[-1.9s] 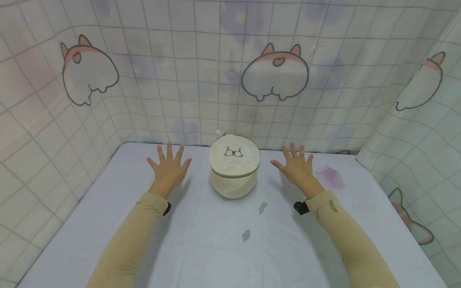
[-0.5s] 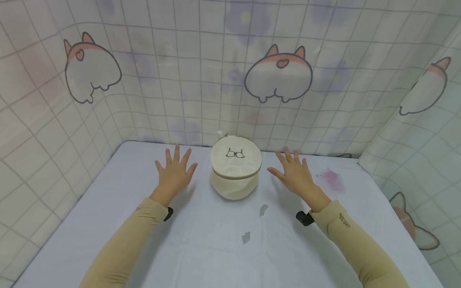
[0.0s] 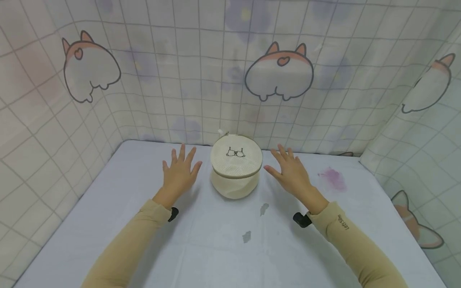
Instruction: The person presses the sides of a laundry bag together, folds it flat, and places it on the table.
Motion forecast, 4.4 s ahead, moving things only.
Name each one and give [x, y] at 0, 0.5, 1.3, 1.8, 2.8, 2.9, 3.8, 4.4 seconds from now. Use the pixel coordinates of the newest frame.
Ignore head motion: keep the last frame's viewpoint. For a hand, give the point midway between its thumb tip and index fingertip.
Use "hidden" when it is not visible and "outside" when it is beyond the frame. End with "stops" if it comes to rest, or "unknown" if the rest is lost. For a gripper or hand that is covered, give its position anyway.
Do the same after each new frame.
right hand: [266, 158] [259, 157] [259, 151] [264, 151] [260, 156] stops

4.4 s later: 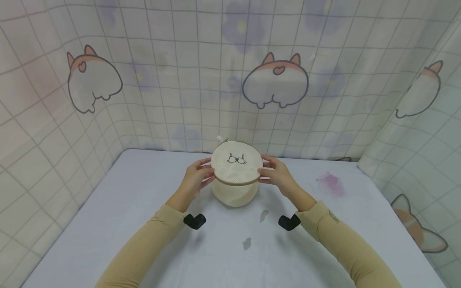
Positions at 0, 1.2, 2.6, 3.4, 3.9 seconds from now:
round cream mesh laundry bag: [236, 171] [235, 176] [233, 180] stops
left hand: [213, 163] [212, 168] [211, 175] [210, 178] [210, 179]
right hand: [258, 162] [257, 169] [254, 175] [252, 178] [252, 179]

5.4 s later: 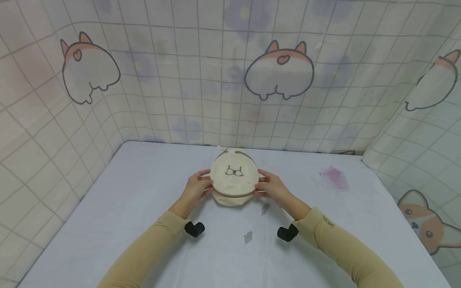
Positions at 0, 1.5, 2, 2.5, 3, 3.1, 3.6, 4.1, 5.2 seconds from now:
left hand: [213, 174] [212, 176] [212, 177] [212, 178] [212, 178] [212, 178] [212, 178] [209, 175] [220, 168]
right hand: [254, 176] [253, 177] [253, 177] [253, 178] [252, 179] [252, 179] [253, 177] [253, 176] [241, 172]

